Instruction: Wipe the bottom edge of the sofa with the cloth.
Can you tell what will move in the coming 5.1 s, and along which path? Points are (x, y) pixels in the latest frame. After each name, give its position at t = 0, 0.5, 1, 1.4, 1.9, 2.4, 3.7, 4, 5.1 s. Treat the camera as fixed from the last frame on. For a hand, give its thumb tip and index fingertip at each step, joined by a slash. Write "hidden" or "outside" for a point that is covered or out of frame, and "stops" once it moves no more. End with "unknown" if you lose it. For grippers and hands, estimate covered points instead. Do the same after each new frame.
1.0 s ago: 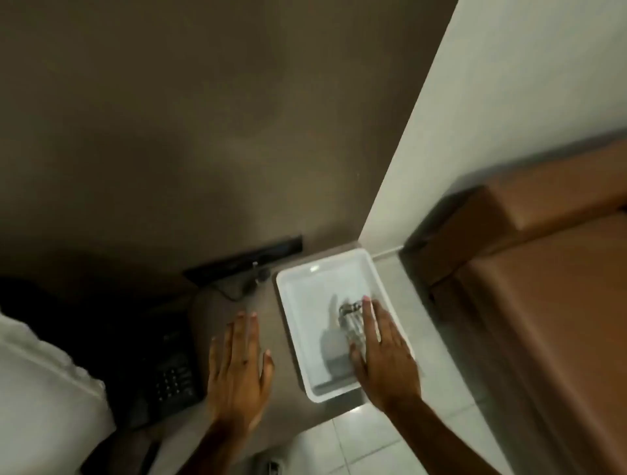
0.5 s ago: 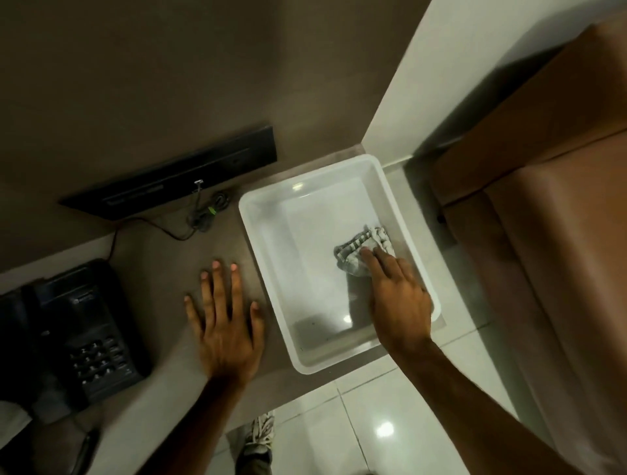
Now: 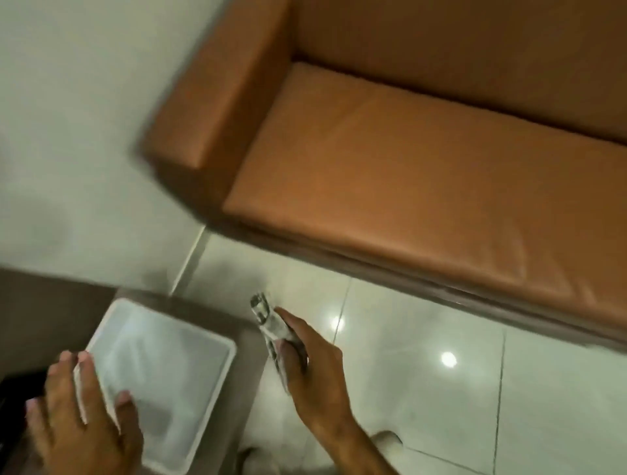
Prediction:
grey-white patterned cloth: (273, 333) (580, 396) (485, 306) (476, 306) (494, 314) (540, 327) (434, 294) (474, 308) (519, 322)
left hand: (118, 387)/(80, 359) outside (568, 320)/(603, 318) (569, 320)/(601, 312) (595, 319)/outside outside (587, 319)/(626, 310) (528, 301)/(569, 293) (572, 312)/(615, 305)
right hand: (284, 338)/(279, 307) (586, 404)/(588, 398) (485, 308)/(488, 310) (475, 300)/(471, 309) (491, 309)/(495, 319) (545, 325)/(537, 329) (431, 288)/(441, 302) (470, 304)/(473, 310) (515, 320)/(514, 321)

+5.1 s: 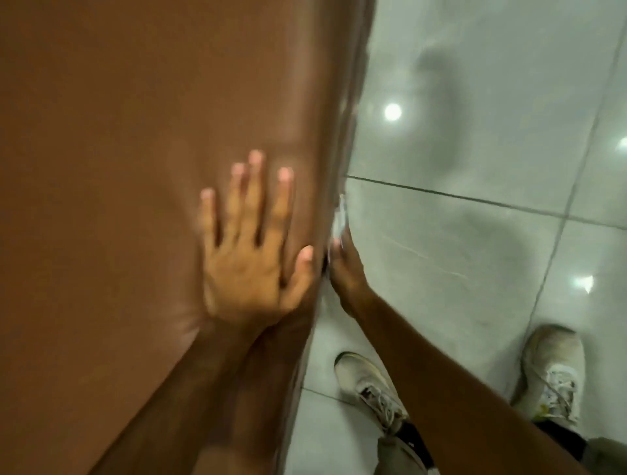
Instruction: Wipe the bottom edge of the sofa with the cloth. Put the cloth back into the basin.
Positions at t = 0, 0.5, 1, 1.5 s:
grey-white patterned cloth: (339, 220) outside outside outside
left hand: (302, 242)/(276, 172) outside outside outside
right hand: (335, 238)/(339, 220) outside outside outside

